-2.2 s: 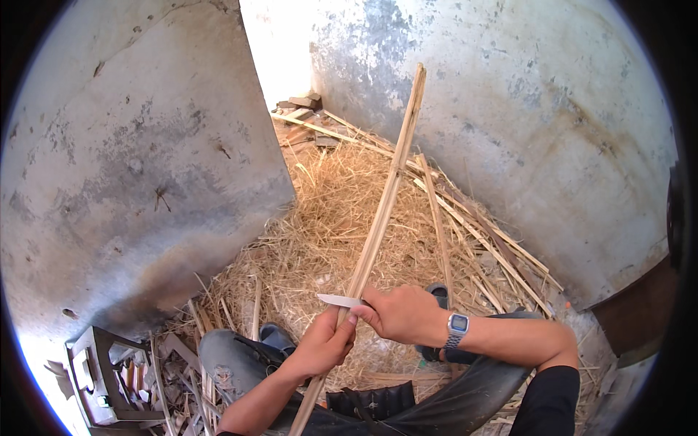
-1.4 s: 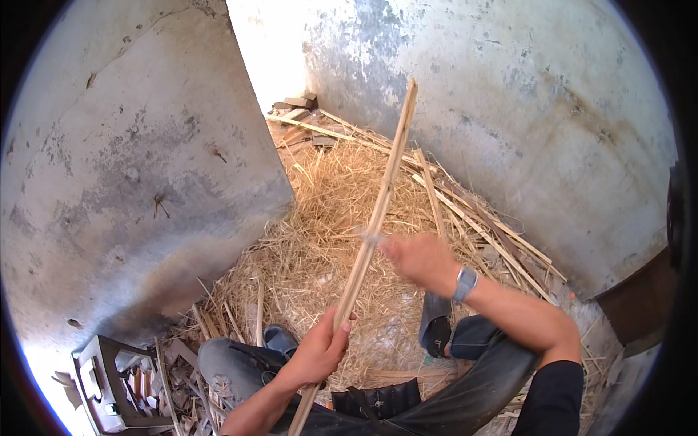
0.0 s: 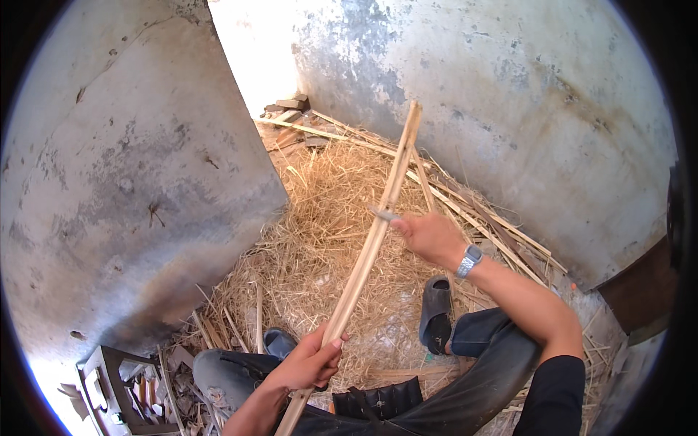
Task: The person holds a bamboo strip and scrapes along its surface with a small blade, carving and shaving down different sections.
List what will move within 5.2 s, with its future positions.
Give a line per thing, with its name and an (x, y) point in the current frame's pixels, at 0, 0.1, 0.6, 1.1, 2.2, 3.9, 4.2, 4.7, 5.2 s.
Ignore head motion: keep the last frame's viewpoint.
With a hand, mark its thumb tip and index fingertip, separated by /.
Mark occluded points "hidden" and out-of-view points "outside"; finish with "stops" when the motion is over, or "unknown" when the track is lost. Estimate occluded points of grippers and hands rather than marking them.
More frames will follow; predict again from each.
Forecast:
long bamboo strip: (363, 265) (369, 264) (369, 262) (377, 266) (390, 272) (429, 109) (445, 188) (355, 220) (345, 249)
small knife with pink handle: (393, 218) (399, 212) (396, 209) (433, 199) (418, 208) (442, 216) (421, 220) (398, 223) (378, 233)
left hand: (341, 339)/(348, 339) (344, 340)/(352, 339) (345, 336)/(352, 337) (351, 339)/(359, 337) (357, 344)/(362, 342) (403, 285)/(403, 253) (342, 325)/(347, 325) (308, 364)/(305, 362) (296, 396)/(289, 391)
right hand: (394, 226)/(410, 234) (400, 220)/(414, 229) (403, 213)/(420, 227) (411, 194)/(417, 194) (409, 217)/(412, 215) (436, 179)/(400, 201) (433, 215)/(432, 248) (403, 230)/(400, 233) (379, 235)/(390, 243)

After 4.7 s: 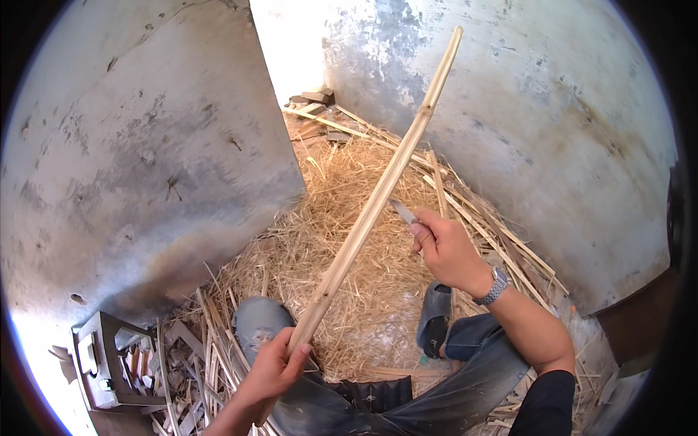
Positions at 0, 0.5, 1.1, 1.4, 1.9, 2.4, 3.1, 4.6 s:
long bamboo strip: (371, 213) (357, 240) (344, 242) (343, 237) (342, 245) (332, 239) (346, 240) (335, 243)
small knife with pink handle: (411, 219) (391, 227) (373, 193) (372, 185) (372, 194) (345, 261) (371, 184) (358, 201)
left hand: (309, 347)/(306, 344) (291, 379)/(285, 373) (287, 384)/(276, 382) (286, 383)/(275, 381) (285, 384)/(275, 382) (284, 383)/(278, 380) (287, 379)/(283, 379) (287, 378)/(284, 371)
right hand: (416, 225)/(412, 229) (392, 229)/(402, 238) (373, 194)/(390, 208) (374, 184)/(392, 201) (374, 192)/(391, 209) (351, 245)/(360, 252) (368, 190)/(381, 206) (364, 194)/(375, 207)

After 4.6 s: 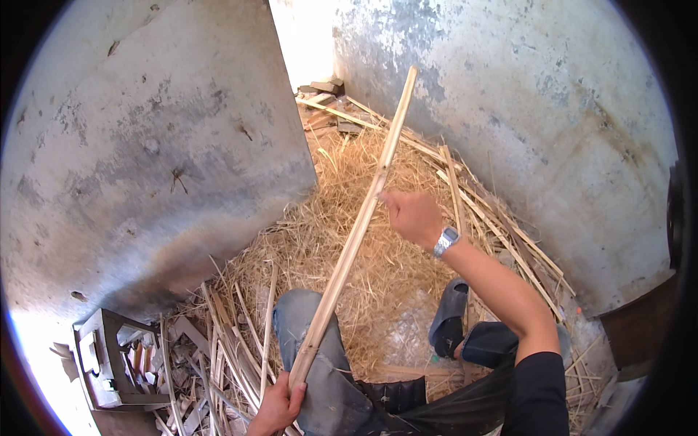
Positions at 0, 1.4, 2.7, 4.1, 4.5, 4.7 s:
small knife with pink handle: (382, 196) (371, 228) (356, 254) hidden (326, 327) (334, 291)
right hand: (388, 189)/(398, 203) (375, 225)/(379, 232) (359, 264)/(361, 267) (339, 310)/(340, 309) (336, 323)/(337, 321) (338, 306)/(342, 306)

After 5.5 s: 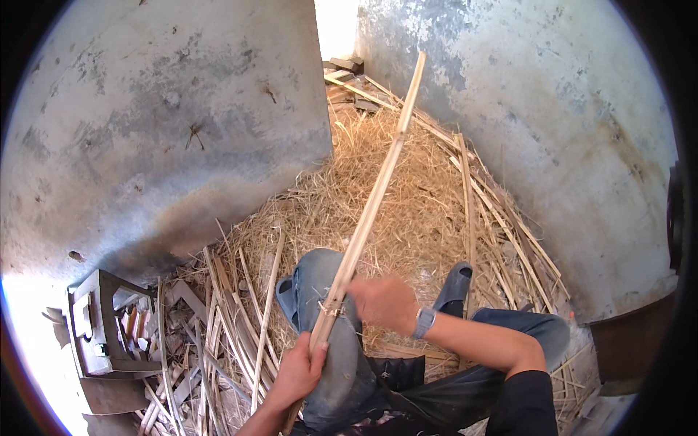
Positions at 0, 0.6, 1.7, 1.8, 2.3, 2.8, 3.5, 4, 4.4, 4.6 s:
long bamboo strip: (365, 222) (352, 141) (338, 250) (336, 252) (330, 253) (292, 247) (325, 245) (312, 247) stops
small knife with pink handle: (379, 254) (415, 252) (410, 258) (411, 236) (353, 313) (353, 313) (360, 307) (405, 227) (372, 237) (335, 291)
left hand: (325, 345)/(312, 349) (404, 310)/(393, 301) (318, 330)/(316, 331) (318, 330)/(316, 330) (315, 330)/(314, 330) (288, 336)/(289, 338) (307, 331)/(307, 332) stops
right hand: (349, 288)/(356, 291) (376, 270)/(380, 238) (403, 212)/(396, 215) (417, 209)/(413, 206) (391, 242)/(371, 244) (359, 292)/(361, 288) (357, 311)/(359, 307) (415, 226)/(411, 233) (382, 228)/(392, 229) (361, 273)/(382, 272)

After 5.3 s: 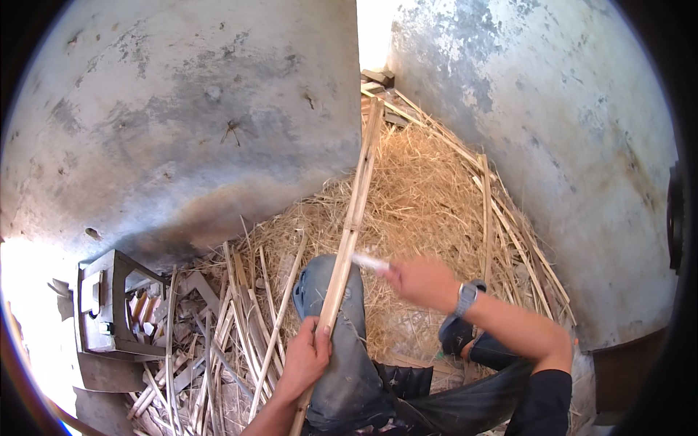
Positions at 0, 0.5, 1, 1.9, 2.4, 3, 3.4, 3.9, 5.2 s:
long bamboo strip: (344, 257) (344, 258) (345, 257) (313, 274) (282, 197) (357, 192) (369, 172) (370, 176) (375, 179)
small knife with pink handle: (386, 268) (396, 249) (383, 271) (419, 227) (336, 314) (333, 261) (383, 257) (423, 260) (441, 272)
left hand: (327, 328)/(326, 329) (325, 327)/(325, 328) (324, 326)/(324, 328) (281, 286)/(275, 292) (320, 244)/(283, 232) (373, 157)/(340, 122) (388, 214)/(361, 189) (383, 202)/(366, 193) (383, 202)/(371, 196)
right hand: (381, 270)/(401, 274) (382, 256)/(402, 261) (376, 280)/(396, 282) (435, 230)/(436, 241) (374, 300)/(392, 304) (391, 264)/(406, 275) (399, 262)/(412, 263) (404, 255)/(427, 261) (409, 274)/(406, 267)

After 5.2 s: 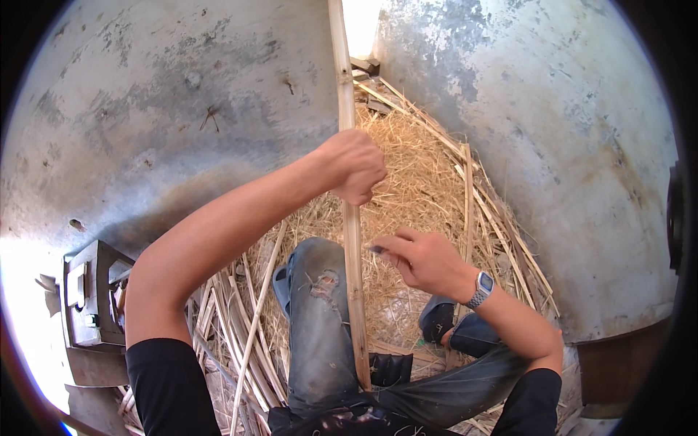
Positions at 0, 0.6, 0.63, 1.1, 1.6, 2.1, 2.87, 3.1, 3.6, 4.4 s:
small knife with pink handle: (384, 251) (380, 233) (380, 233) (380, 290) (382, 226) (382, 235) (376, 235) (373, 249) (380, 247) (374, 260)
right hand: (382, 259)/(380, 253) (386, 236)/(369, 229) (387, 237)/(369, 229) (386, 297)/(365, 288) (391, 230)/(377, 226) (391, 238)/(376, 235) (387, 240)/(369, 235) (382, 254)/(365, 248) (386, 247)/(373, 247) (383, 266)/(365, 262)

